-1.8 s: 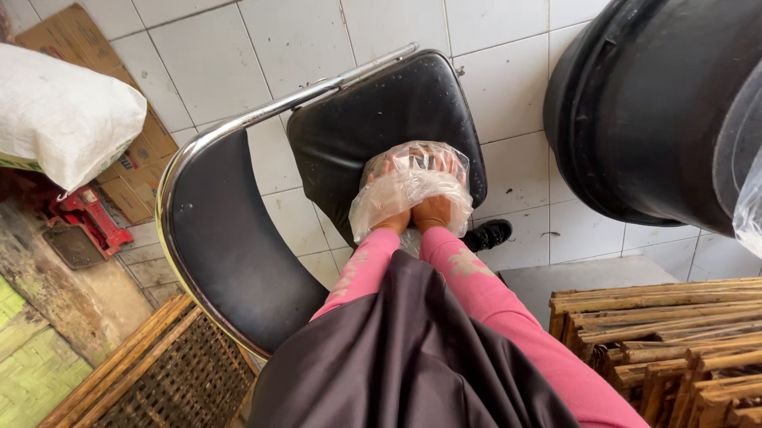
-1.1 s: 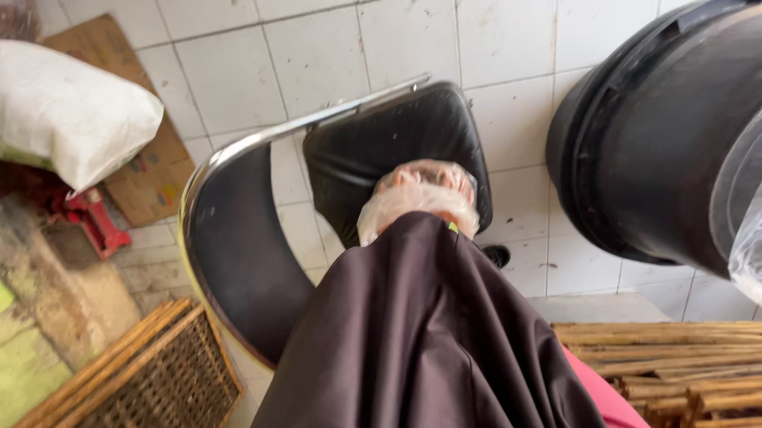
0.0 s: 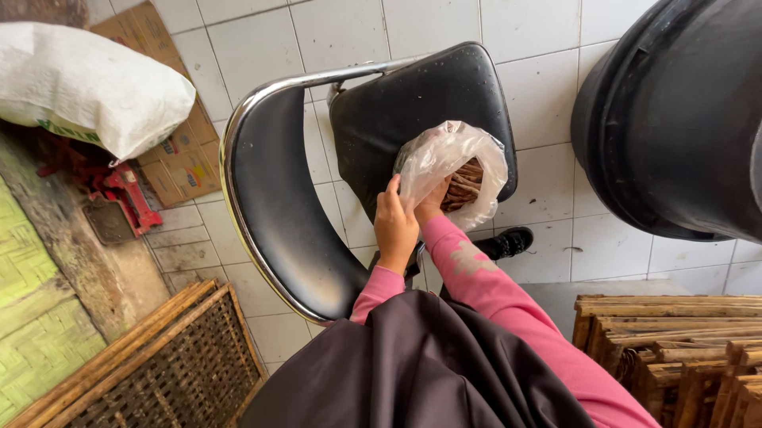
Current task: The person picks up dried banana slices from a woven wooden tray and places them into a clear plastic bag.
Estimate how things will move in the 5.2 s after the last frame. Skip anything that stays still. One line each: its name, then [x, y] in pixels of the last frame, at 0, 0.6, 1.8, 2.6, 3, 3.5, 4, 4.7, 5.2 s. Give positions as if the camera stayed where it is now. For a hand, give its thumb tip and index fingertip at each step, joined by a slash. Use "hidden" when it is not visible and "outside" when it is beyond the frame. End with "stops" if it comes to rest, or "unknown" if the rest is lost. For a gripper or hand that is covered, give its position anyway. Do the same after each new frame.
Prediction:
clear plastic bag of dried banana slices: [452, 176] [446, 169] [448, 191] [455, 193] [487, 238] [495, 268] hidden hidden hidden
left hand: [409, 202]/[398, 176] [418, 213]/[410, 185] [490, 194]/[484, 166] [494, 194]/[493, 166] [519, 287]/[517, 247] [499, 321]/[492, 292] outside outside outside
right hand: [408, 173]/[424, 157] [409, 156]/[424, 133] [505, 197]/[512, 191] [571, 280]/[601, 261] outside/[652, 424] outside outside outside outside

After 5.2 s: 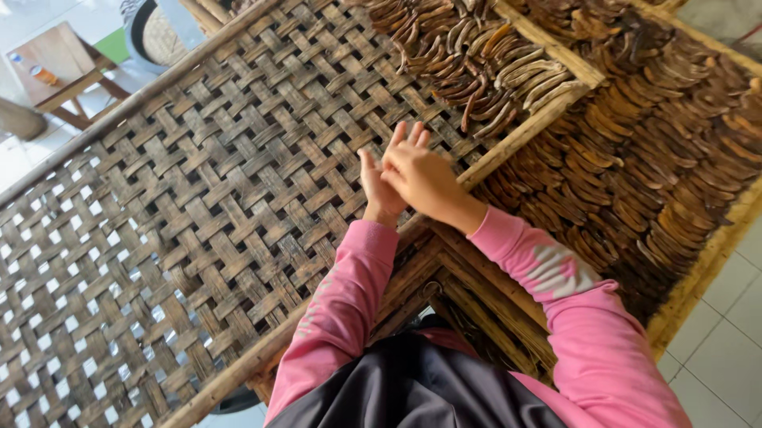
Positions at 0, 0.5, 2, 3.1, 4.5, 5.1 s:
left hand: [359, 150]/[404, 123] [345, 149]/[392, 118] [335, 149]/[387, 109] [333, 154]/[381, 116] stops
right hand: [383, 166]/[391, 167] [496, 126]/[482, 129] [376, 158]/[377, 143] [375, 161]/[373, 153] [493, 96]/[495, 77] [498, 117]/[475, 111]

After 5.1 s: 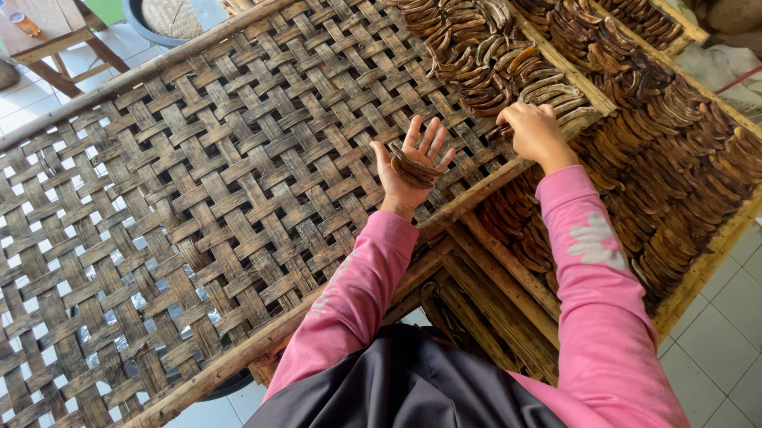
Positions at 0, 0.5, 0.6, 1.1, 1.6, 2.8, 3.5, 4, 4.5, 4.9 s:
handful of dried banana slices: [413, 169] [414, 170] [414, 168] [416, 164] [415, 161] [410, 160] [407, 159] [405, 158] [337, 241] outside
dark curved dried banana slice: hidden hidden hidden hidden hidden hidden hidden [462, 88] [363, 144] outside
left hand: [368, 142]/[419, 115] [367, 142]/[420, 115] [366, 140]/[421, 113] [362, 147]/[416, 114] [363, 148]/[413, 113] [358, 143]/[410, 113] [354, 148]/[403, 113] [350, 150]/[398, 114] [269, 247]/[311, 199] outside
right hand: [520, 131]/[498, 123] [446, 144]/[447, 136] [424, 157]/[422, 143] [438, 107]/[430, 91] [481, 117]/[477, 91] [415, 147]/[409, 134] [479, 84]/[464, 56] [478, 89]/[469, 80] [379, 161]/[366, 145] outside

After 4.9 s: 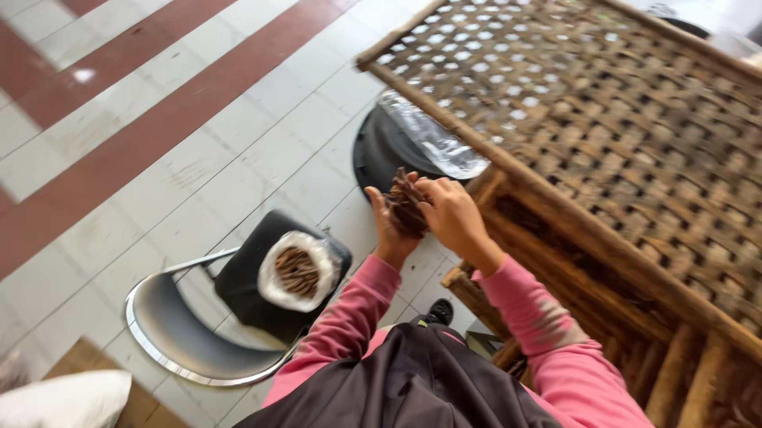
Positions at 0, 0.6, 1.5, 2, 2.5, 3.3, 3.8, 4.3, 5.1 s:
handful of dried banana slices: [405, 207] [199, 324] [235, 334] [245, 318] [268, 303] [212, 322] outside outside [192, 425]
dark curved dried banana slice: [407, 187] [284, 253] hidden hidden hidden hidden hidden hidden hidden
left hand: [369, 188]/[414, 176] [155, 328]/[183, 300] [197, 337]/[222, 314] [210, 318]/[233, 297] [233, 295]/[264, 282] [173, 328]/[192, 302] outside outside outside/[174, 422]
right hand: [421, 204]/[419, 185] [285, 249]/[277, 248] [285, 284]/[282, 282] [291, 294]/[288, 289] [261, 287]/[259, 279] [291, 274]/[282, 271] [231, 303]/[227, 299] outside [212, 372]/[205, 365]

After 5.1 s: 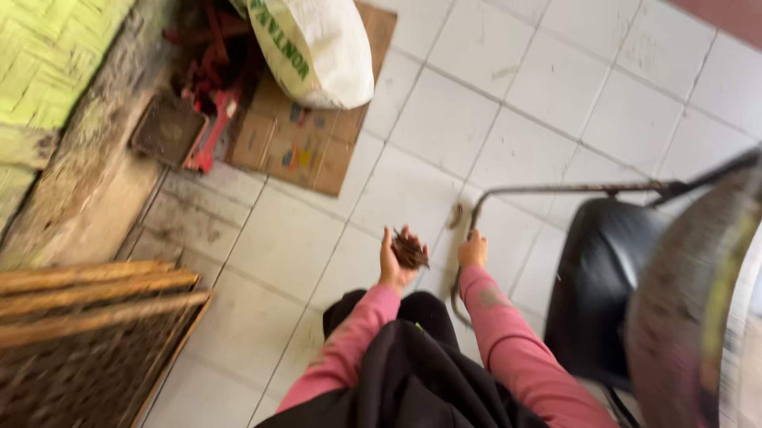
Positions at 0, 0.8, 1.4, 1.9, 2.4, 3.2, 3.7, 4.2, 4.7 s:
clear plastic bag of dried banana slices: [750, 376] [750, 376] [750, 376] [750, 376] [750, 376] outside outside outside outside
handful of dried banana slices: [408, 251] [407, 236] outside outside outside outside outside outside outside
small dried banana slice: [455, 215] [461, 220] outside outside hidden hidden hidden hidden hidden
left hand: [384, 222]/[404, 223] [393, 213]/[408, 214] [472, 330]/[534, 361] outside outside outside outside outside outside
right hand: [462, 235]/[466, 220] [457, 225]/[464, 222] outside outside outside outside outside outside/[760, 361] outside

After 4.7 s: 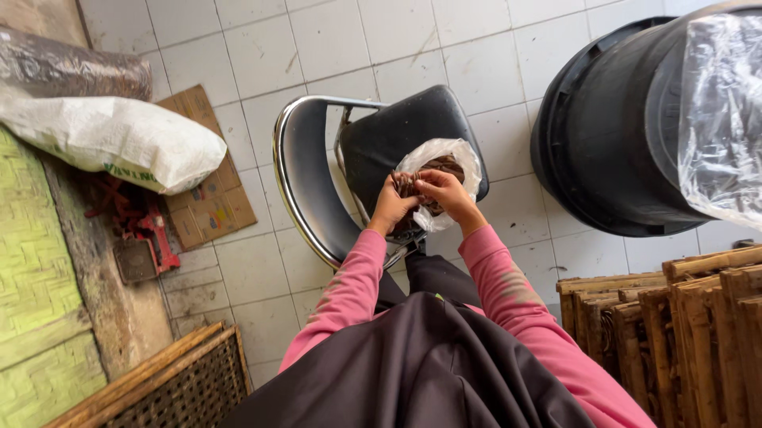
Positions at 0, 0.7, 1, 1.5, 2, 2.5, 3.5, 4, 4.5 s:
handful of dried banana slices: [405, 185] [388, 182] [383, 188] [383, 186] [401, 177] [387, 177] [409, 146] [400, 163] [402, 159]
left hand: [422, 195]/[409, 175] [403, 169]/[394, 164] [398, 175]/[386, 168] [390, 174]/[386, 164] [412, 167]/[407, 162] [394, 163]/[390, 157] [414, 154]/[407, 141] [406, 143]/[403, 143] [413, 157]/[406, 148]
right hand: [421, 179]/[416, 175] [446, 154]/[448, 155] [418, 175]/[421, 161] [434, 171]/[427, 160] [428, 171]/[427, 163] [426, 160]/[430, 150] [433, 165]/[431, 160] [434, 166]/[431, 163] [436, 170]/[439, 165]

